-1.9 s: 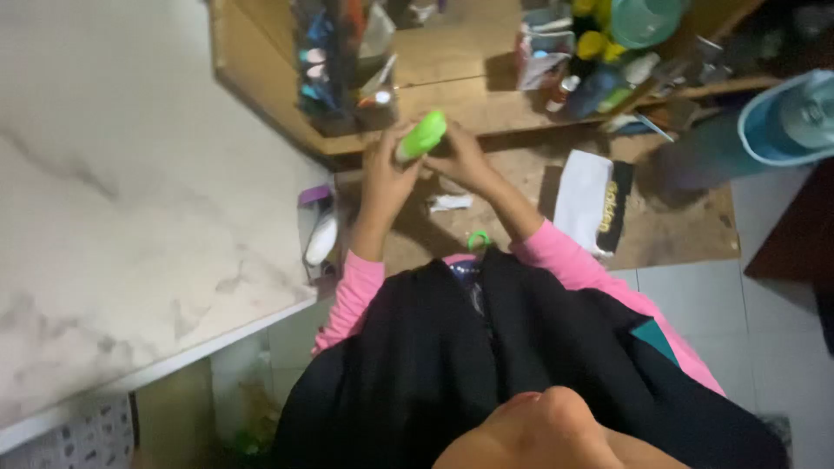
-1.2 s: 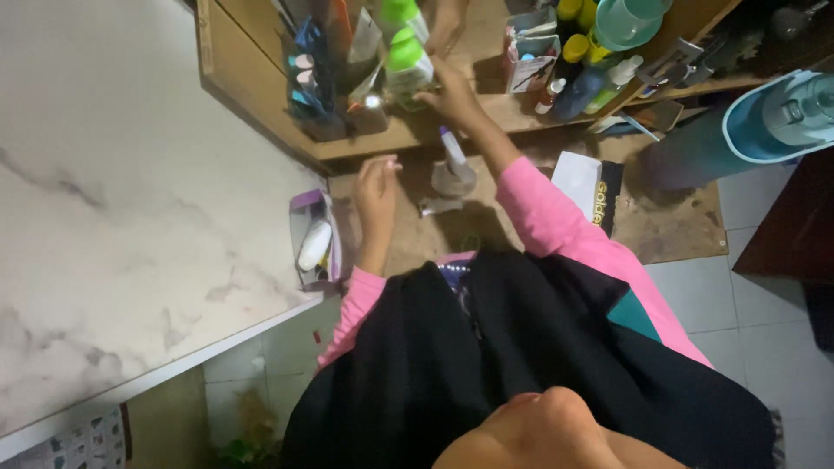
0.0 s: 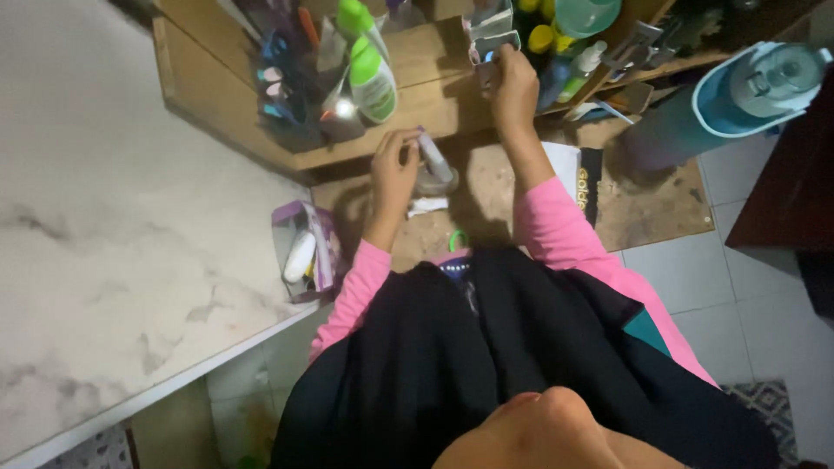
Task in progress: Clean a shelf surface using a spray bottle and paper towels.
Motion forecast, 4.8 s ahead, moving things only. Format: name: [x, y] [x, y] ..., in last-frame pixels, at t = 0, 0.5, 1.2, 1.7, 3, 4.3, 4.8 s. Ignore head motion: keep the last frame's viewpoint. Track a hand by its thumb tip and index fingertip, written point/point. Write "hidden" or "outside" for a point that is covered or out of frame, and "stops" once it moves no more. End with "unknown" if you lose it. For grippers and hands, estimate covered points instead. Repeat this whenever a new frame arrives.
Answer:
small gray-pink organizer box: [494, 63] [426, 74] [400, 105] stops
teal plastic cup: [586, 13] [586, 13] [586, 13] [576, 35] [443, 101] stops
clear spray bottle with purple nozzle: [435, 167] [435, 167] [435, 167] [435, 167] [435, 167] [348, 275] [343, 280]
small crumpled white tissue: [429, 205] [429, 205] [429, 205] [429, 205] [429, 205] [391, 231] [319, 214]
left hand: [415, 144]/[415, 134] [391, 165]/[390, 153] [430, 141]/[430, 119] [424, 140]/[424, 125] [425, 192]/[409, 165] [368, 271]/[349, 263] [372, 277]/[351, 265]
right hand: [494, 67]/[498, 59] [425, 73]/[427, 67] [572, 68]/[591, 56] [571, 68]/[575, 60] [468, 148]/[476, 141] [410, 235]/[406, 232] [328, 223]/[318, 217]

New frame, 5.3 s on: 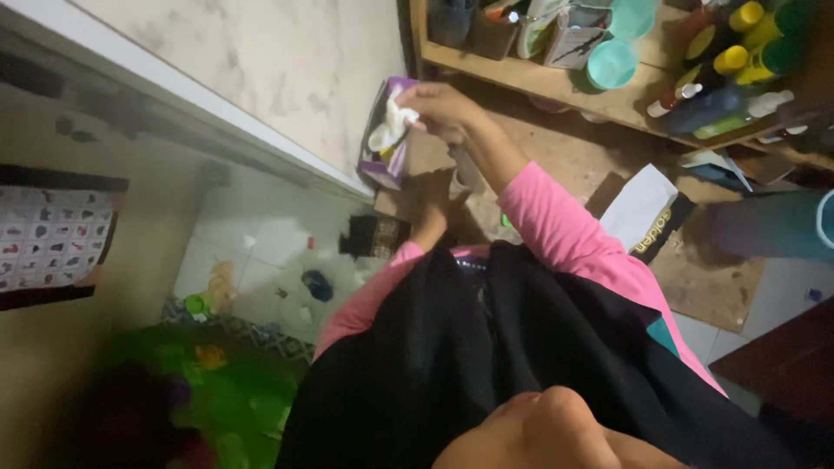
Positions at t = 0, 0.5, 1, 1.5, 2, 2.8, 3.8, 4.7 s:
clear spray bottle with purple nozzle: [463, 172] [460, 183] [466, 169] [490, 176] [556, 178] [706, 195] [704, 190] [682, 209]
small crumpled white tissue: [395, 120] [396, 109] [416, 104] stops
green plastic ring: [506, 221] [506, 221] [506, 221] [506, 221] [647, 159] [770, 172] hidden hidden
black and gold paper towel pack: [646, 214] [646, 214] [646, 214] [646, 214] [646, 214] [646, 214] [646, 231] [723, 291]
left hand: [464, 187]/[448, 165] [470, 190]/[453, 168] [469, 190]/[456, 169] [483, 196]/[473, 170] [538, 192]/[534, 175] [651, 205]/[647, 185] [646, 201]/[648, 183] [635, 216]/[633, 196]
right hand: [402, 101]/[398, 102] [401, 113]/[393, 103] [458, 106]/[459, 93] [541, 205]/[538, 201] [703, 178]/[709, 183] [822, 188]/[799, 183] [756, 221]/[770, 217] [710, 294]/[755, 293]

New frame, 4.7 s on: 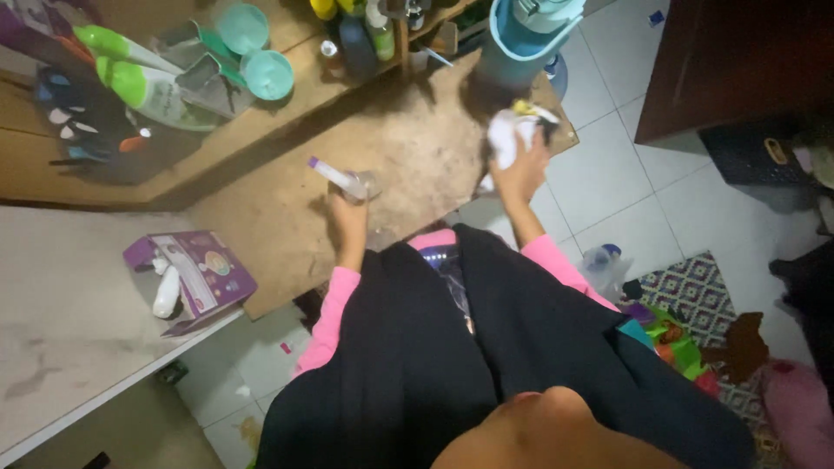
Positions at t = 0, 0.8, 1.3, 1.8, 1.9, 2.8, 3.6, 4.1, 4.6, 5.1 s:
clear spray bottle with purple nozzle: [345, 181] [375, 203] [382, 206] [417, 176] [419, 177] [413, 178] [327, 231] [312, 259] [337, 253] [403, 224]
black and gold paper towel pack: [517, 134] [546, 127] stops
left hand: [367, 185]/[349, 175] [397, 205]/[381, 197] [390, 215]/[386, 208] [383, 221]/[373, 203] [383, 223]/[373, 202] [374, 231]/[364, 212] [342, 249]/[324, 241] [331, 274]/[319, 270] [361, 275]/[347, 267] [389, 252]/[381, 241]
right hand: [490, 162]/[512, 131] [456, 164]/[456, 142] [365, 229]/[355, 191] [402, 171]/[401, 159] [402, 171]/[404, 158] [399, 172]/[403, 165] [312, 238]/[303, 227] [315, 269]/[292, 253] [347, 268]/[327, 255] [403, 238]/[392, 217]

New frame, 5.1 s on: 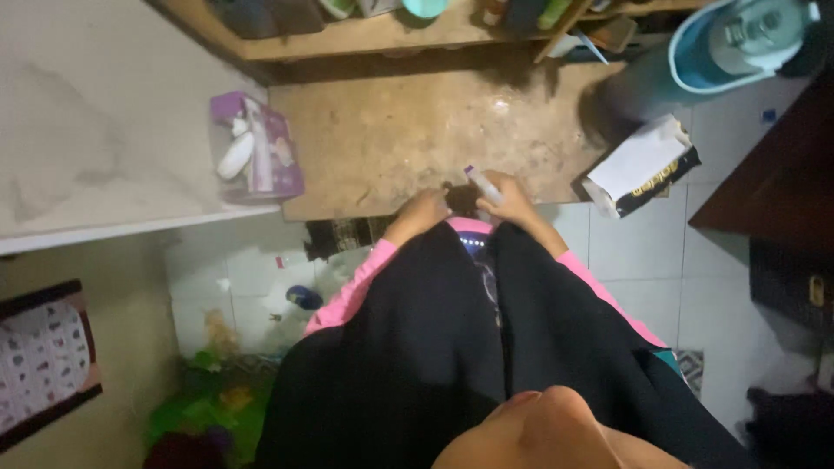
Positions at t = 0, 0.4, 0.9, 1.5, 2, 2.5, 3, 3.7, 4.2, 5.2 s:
clear spray bottle with purple nozzle: [485, 189] [489, 207] [549, 189] [596, 161] [562, 198] [590, 179] [616, 141] [611, 137] [649, 137] [639, 135]
white paper towel: hidden hidden hidden hidden hidden hidden hidden hidden [727, 129] [589, 104]
left hand: [448, 210]/[445, 197] [448, 178]/[446, 155] [471, 154]/[470, 140] [519, 149]/[527, 131] [524, 154]/[528, 132] [517, 165]/[523, 146] [545, 169]/[550, 149] [593, 135]/[600, 115] [643, 124]/[669, 99] [578, 93]/[569, 76]
right hand: [478, 201]/[477, 177] [486, 223]/[478, 196] [534, 195]/[542, 169] [585, 157]/[601, 145] [556, 206]/[563, 179] [575, 181]/[583, 167] [604, 136]/[631, 121] [605, 165]/[631, 141] [744, 158]/[742, 154] [652, 147]/[692, 154]

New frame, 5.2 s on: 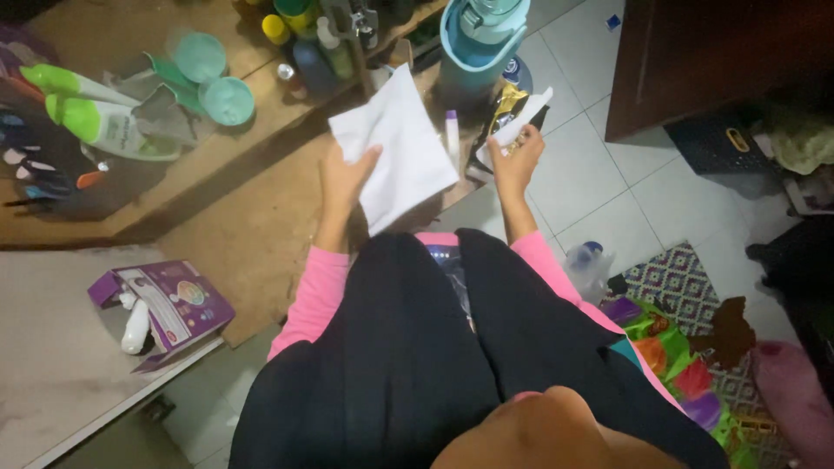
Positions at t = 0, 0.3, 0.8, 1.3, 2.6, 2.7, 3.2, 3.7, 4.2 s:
white paper towel: [395, 150] [376, 145] [348, 146] [344, 153] [337, 201] [333, 201] [324, 211] [321, 219] [317, 232]
white paper towel: [519, 124] [513, 129] [544, 95] [386, 243] hidden hidden hidden hidden hidden
left hand: [377, 149]/[366, 137] [373, 153]/[363, 147] [351, 161]/[342, 150] [341, 161]/[345, 148] [335, 194]/[329, 163] [327, 191]/[309, 162] [334, 222]/[305, 186] [306, 214]/[312, 200] [294, 219]/[308, 213]
right hand: [490, 138]/[527, 125] [513, 120]/[520, 131] [575, 91]/[569, 96] [416, 243]/[401, 234] [359, 189]/[338, 161] [366, 221]/[337, 177] [341, 213]/[329, 206] [320, 214]/[308, 208] [332, 243]/[286, 227]

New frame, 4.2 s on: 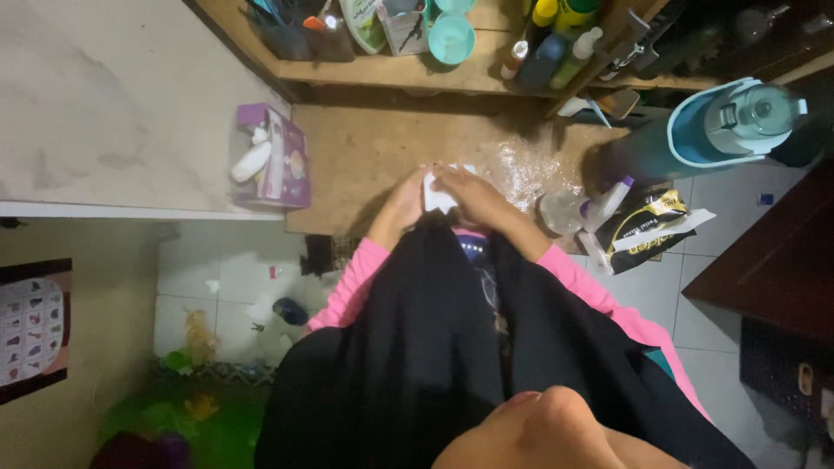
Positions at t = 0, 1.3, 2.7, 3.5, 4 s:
white paper towel: [442, 191] [408, 144] [390, 110] [372, 118] [353, 123]
left hand: [426, 167]/[441, 170] [383, 184]/[385, 166] [374, 166]/[374, 146] [379, 162]/[370, 138] [372, 155]/[371, 149]
right hand: [452, 209]/[430, 170] [411, 151]/[401, 137] [395, 117]/[390, 106] [373, 134]/[365, 120] [368, 129]/[357, 121]

